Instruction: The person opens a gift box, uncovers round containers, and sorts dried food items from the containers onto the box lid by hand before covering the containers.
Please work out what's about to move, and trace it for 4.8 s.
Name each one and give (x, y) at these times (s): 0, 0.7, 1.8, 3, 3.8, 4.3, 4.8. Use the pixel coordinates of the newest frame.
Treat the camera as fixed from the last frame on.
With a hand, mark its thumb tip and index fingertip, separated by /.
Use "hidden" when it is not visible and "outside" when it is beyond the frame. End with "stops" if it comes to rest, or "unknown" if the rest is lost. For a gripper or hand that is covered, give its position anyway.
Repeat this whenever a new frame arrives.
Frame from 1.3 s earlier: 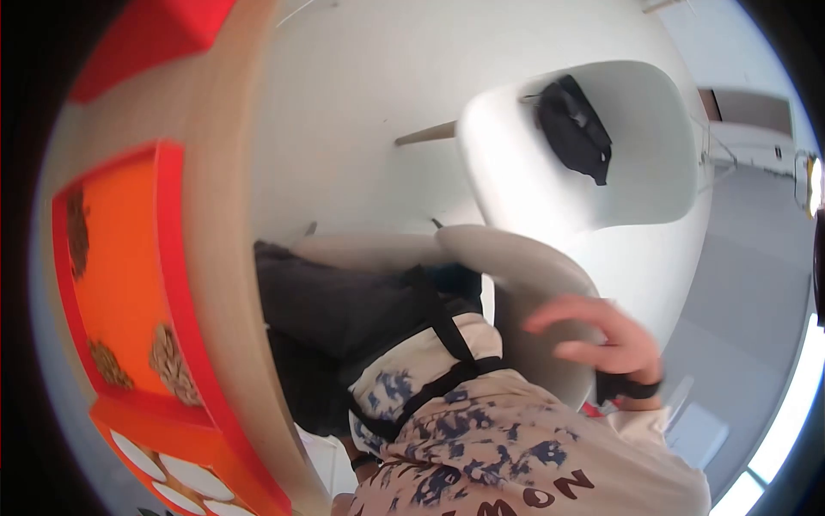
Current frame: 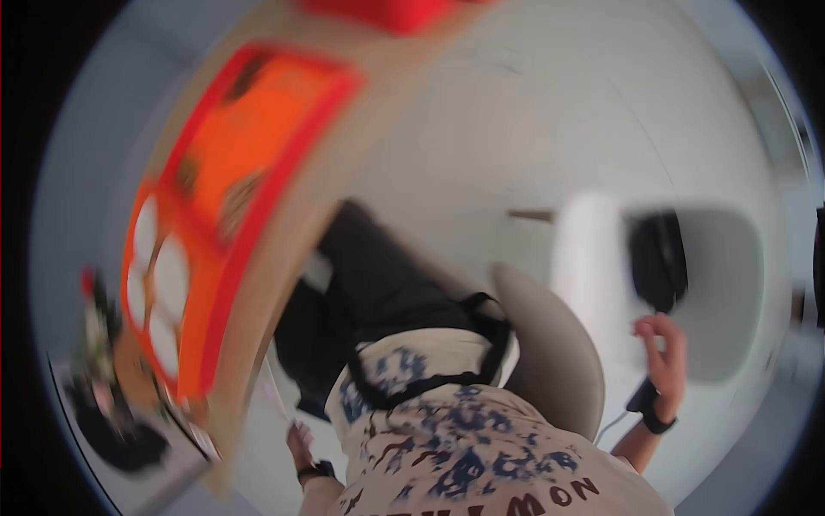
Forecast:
small black rectangular device: hidden hidden (467, 412) (465, 414) (356, 498) (290, 500) (296, 372)
left hand: (290, 421)/(295, 418) outside/(347, 513) (460, 410)/(468, 410) (454, 413)/(464, 403) (351, 504)/(350, 499) (304, 511)/(309, 511) (299, 400)/(292, 404)
right hand: (636, 331)/(630, 332) (261, 443)/(258, 444) (260, 463)/(250, 453) (250, 466)/(241, 451) (318, 466)/(301, 464) (296, 352)/(281, 355) (319, 310)/(298, 302)

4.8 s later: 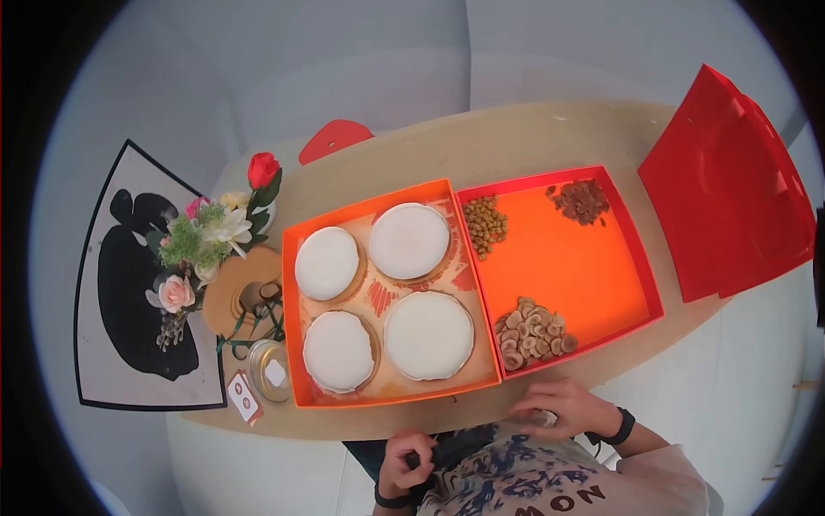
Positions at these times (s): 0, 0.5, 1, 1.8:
small black rectangular device: (451, 448) (332, 468) (348, 481) (379, 501)
left hand: (434, 467)/(423, 465) (347, 486)/(341, 486) (432, 493)/(433, 480) outside/(395, 508)
right hand: (524, 430)/(515, 414) (536, 415)/(532, 403) (548, 399)/(549, 397) (545, 397)/(554, 396)

